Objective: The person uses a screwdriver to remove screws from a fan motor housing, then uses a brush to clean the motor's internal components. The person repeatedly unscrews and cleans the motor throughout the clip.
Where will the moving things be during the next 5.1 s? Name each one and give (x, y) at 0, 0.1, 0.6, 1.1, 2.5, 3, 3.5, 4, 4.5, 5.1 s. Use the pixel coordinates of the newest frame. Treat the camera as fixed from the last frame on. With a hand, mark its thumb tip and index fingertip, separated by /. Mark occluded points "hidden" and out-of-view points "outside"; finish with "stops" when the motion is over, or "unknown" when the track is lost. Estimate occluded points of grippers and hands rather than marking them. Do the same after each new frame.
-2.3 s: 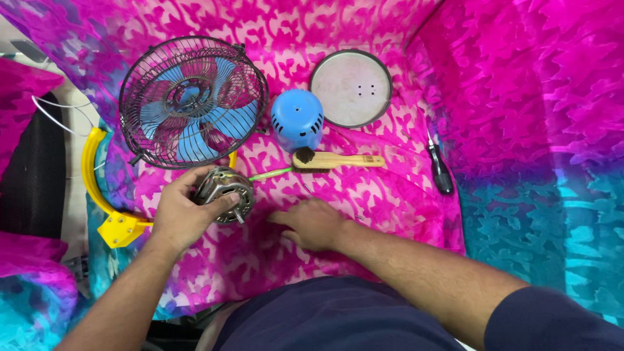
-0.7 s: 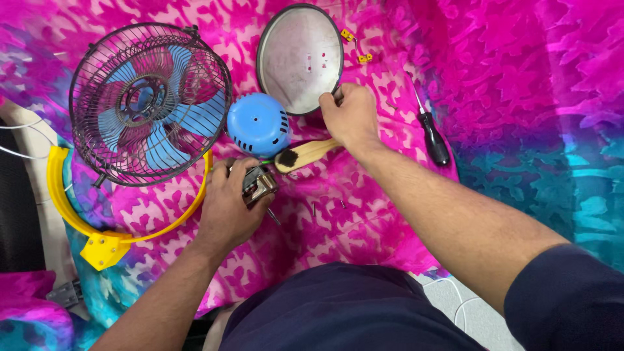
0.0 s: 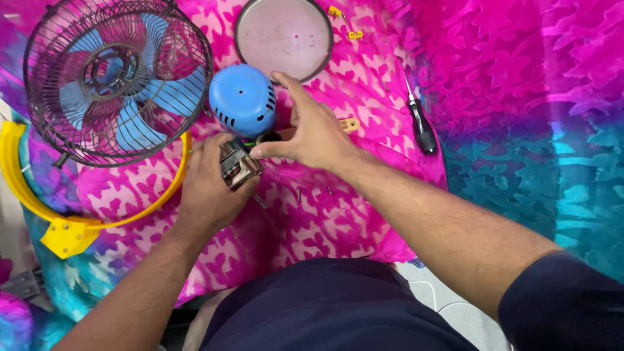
metal fan motor: (238, 164) (240, 167) (237, 164) (235, 162) (244, 172) (247, 172) (252, 175) (236, 173) (209, 148) (217, 144)
blue plastic motor cover: (243, 99) (243, 99) (298, 78) (331, 58) (316, 55) stops
long silver screw: hidden hidden (235, 95) (235, 95) hidden (290, 155) (270, 164) (236, 151) (199, 130) (200, 125)
left hand: (255, 177)/(228, 137) (254, 178)/(230, 139) (246, 187)/(214, 145) (243, 184)/(208, 141) (262, 185)/(242, 153) (261, 182)/(245, 151) (268, 174)/(248, 153) (249, 161)/(232, 143) (226, 141)/(195, 118) (224, 127)/(204, 108)
right hand: (258, 156)/(281, 76) (242, 150)/(279, 63) (312, 92)/(333, 56) (338, 84)/(378, 53) (267, 87)/(272, 93) (306, 144)/(304, 148) (289, 159)/(280, 156) (262, 147)/(253, 149) (243, 125)/(230, 120) (255, 116)/(251, 124)

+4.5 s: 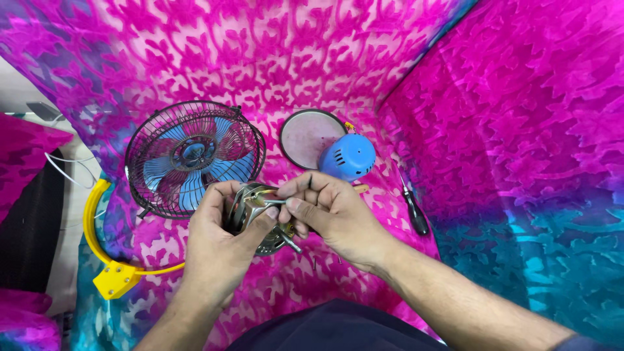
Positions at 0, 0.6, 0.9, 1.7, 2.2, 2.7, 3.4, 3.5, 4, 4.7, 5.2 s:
metal fan motor: (259, 216) (271, 214) (275, 216) (278, 225) (286, 234) (284, 236) (276, 231) (276, 234) (277, 235) (276, 233) (273, 188)
long silver screw: (276, 202) (286, 198) (287, 196) (282, 212) hidden hidden hidden hidden hidden hidden (289, 202)
left hand: (274, 211)/(252, 193) (280, 201)/(265, 187) (288, 210)/(270, 192) (294, 223)/(281, 200) (303, 232)/(290, 212) (302, 242)/(284, 218) (301, 243)/(278, 217) (301, 245)/(279, 219) (298, 253)/(279, 222) (298, 248)/(277, 219) (294, 209)/(270, 172)
right hand: (290, 201)/(280, 197) (303, 195)/(298, 201) (301, 197)/(301, 202) (293, 218)/(295, 213) (290, 214)/(299, 200) (298, 228)/(302, 230) (296, 228)/(302, 229) (299, 232)/(305, 230) (300, 232)/(304, 234) (298, 231)/(301, 234) (298, 204)/(300, 196)

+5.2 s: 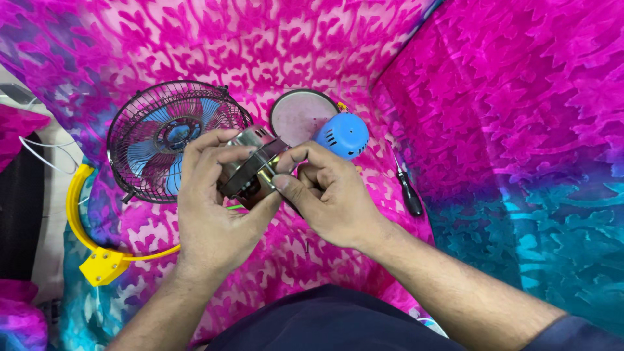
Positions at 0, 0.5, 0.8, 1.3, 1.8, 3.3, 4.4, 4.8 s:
metal fan motor: (254, 168) (253, 151) (253, 154) (255, 172) (257, 177) (256, 135) (262, 179) (272, 220)
long silver screw: (269, 180) (269, 161) (267, 167) (265, 179) (269, 181) (257, 112) hidden hidden
left hand: (278, 190)/(251, 151) (277, 180)/(243, 137) (275, 186)/(239, 144) (274, 197)/(260, 156) (280, 197)/(252, 159) (271, 157)/(229, 113) (234, 179)/(232, 141) (253, 195)/(256, 187)
right hand: (282, 184)/(284, 176) (279, 171)/(279, 163) (277, 177)/(280, 169) (276, 186)/(281, 181) (281, 188)/(284, 183) (275, 116)/(271, 113) (338, 160)/(335, 154) (323, 181)/(319, 181)

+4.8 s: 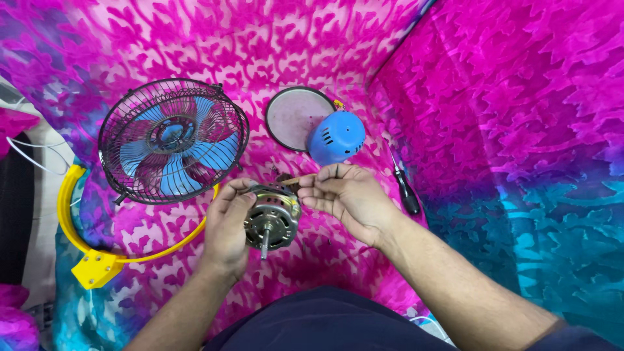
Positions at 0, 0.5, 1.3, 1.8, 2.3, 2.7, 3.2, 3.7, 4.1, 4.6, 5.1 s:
metal fan motor: (269, 217) (269, 234) (271, 232) (271, 233) (270, 228) (271, 228) (271, 226) (247, 220) (257, 212) (250, 218) (248, 220)
left hand: (250, 193)/(252, 184) (278, 237)/(268, 219) (285, 240)/(268, 212) (283, 240)/(272, 211) (281, 236)/(268, 205) (283, 228)/(271, 204) (281, 234)/(268, 215) (250, 213)/(233, 204) (266, 204)/(246, 192) (253, 211)/(237, 199) (248, 212)/(234, 203)
right hand: (320, 178)/(316, 178) (293, 198)/(297, 204) (279, 220)/(280, 218) (282, 222)/(280, 219) (281, 220)/(274, 215) (281, 224)/(275, 216) (294, 254)/(289, 222) (315, 217)/(314, 199) (369, 205)/(377, 185) (396, 204)/(415, 190) (389, 199)/(407, 181)

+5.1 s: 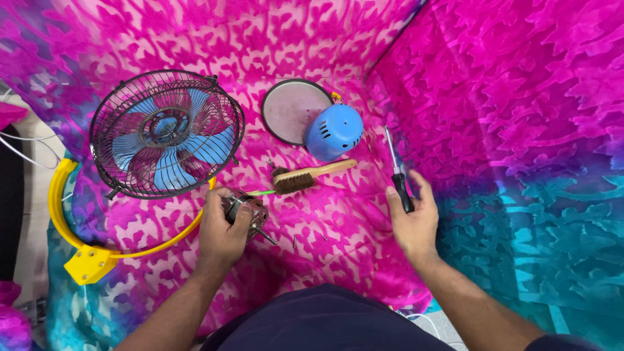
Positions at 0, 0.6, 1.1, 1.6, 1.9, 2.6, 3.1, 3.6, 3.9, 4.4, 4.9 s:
black-handled screwdriver: (399, 176) (306, 224) (299, 228) (297, 233) (300, 234) (296, 238) (297, 234) (307, 229) stops
left hand: (246, 206)/(231, 197) (245, 203)/(229, 193) (244, 202)/(231, 195) (247, 201)/(234, 195) (249, 201)/(235, 195) (248, 202)/(236, 197) (249, 201)/(234, 195) (244, 192)/(248, 198) (242, 197)/(244, 198) stops
right hand: (390, 193)/(408, 175) (317, 239)/(315, 222) (311, 241)/(307, 227) (306, 247)/(302, 236) (309, 248)/(305, 240) (308, 247)/(301, 249) (303, 253)/(313, 245) (315, 243)/(317, 244) (314, 237)/(318, 238) (312, 233)/(319, 235) (316, 227)/(323, 233)

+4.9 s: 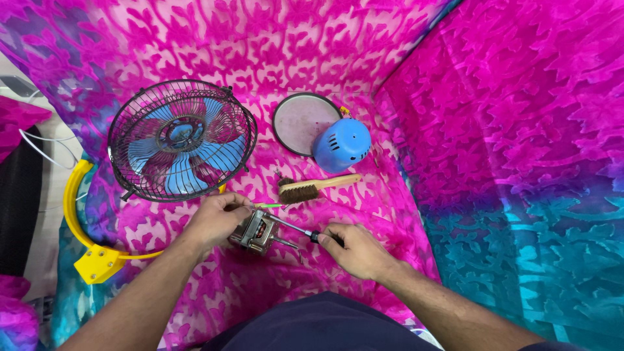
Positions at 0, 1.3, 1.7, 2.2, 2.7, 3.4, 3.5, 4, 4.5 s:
black-handled screwdriver: (314, 236) (314, 231) (314, 230) (316, 226) (318, 223) (317, 227) (317, 226) (315, 232) (319, 228)
right hand: (320, 239)/(326, 246) (318, 243)/(320, 238) (320, 244)/(325, 232) (321, 240)/(329, 228) (323, 234)/(326, 228) (321, 237)/(331, 238) (321, 239)/(332, 236) (316, 229)/(329, 248) (320, 241)/(327, 241)

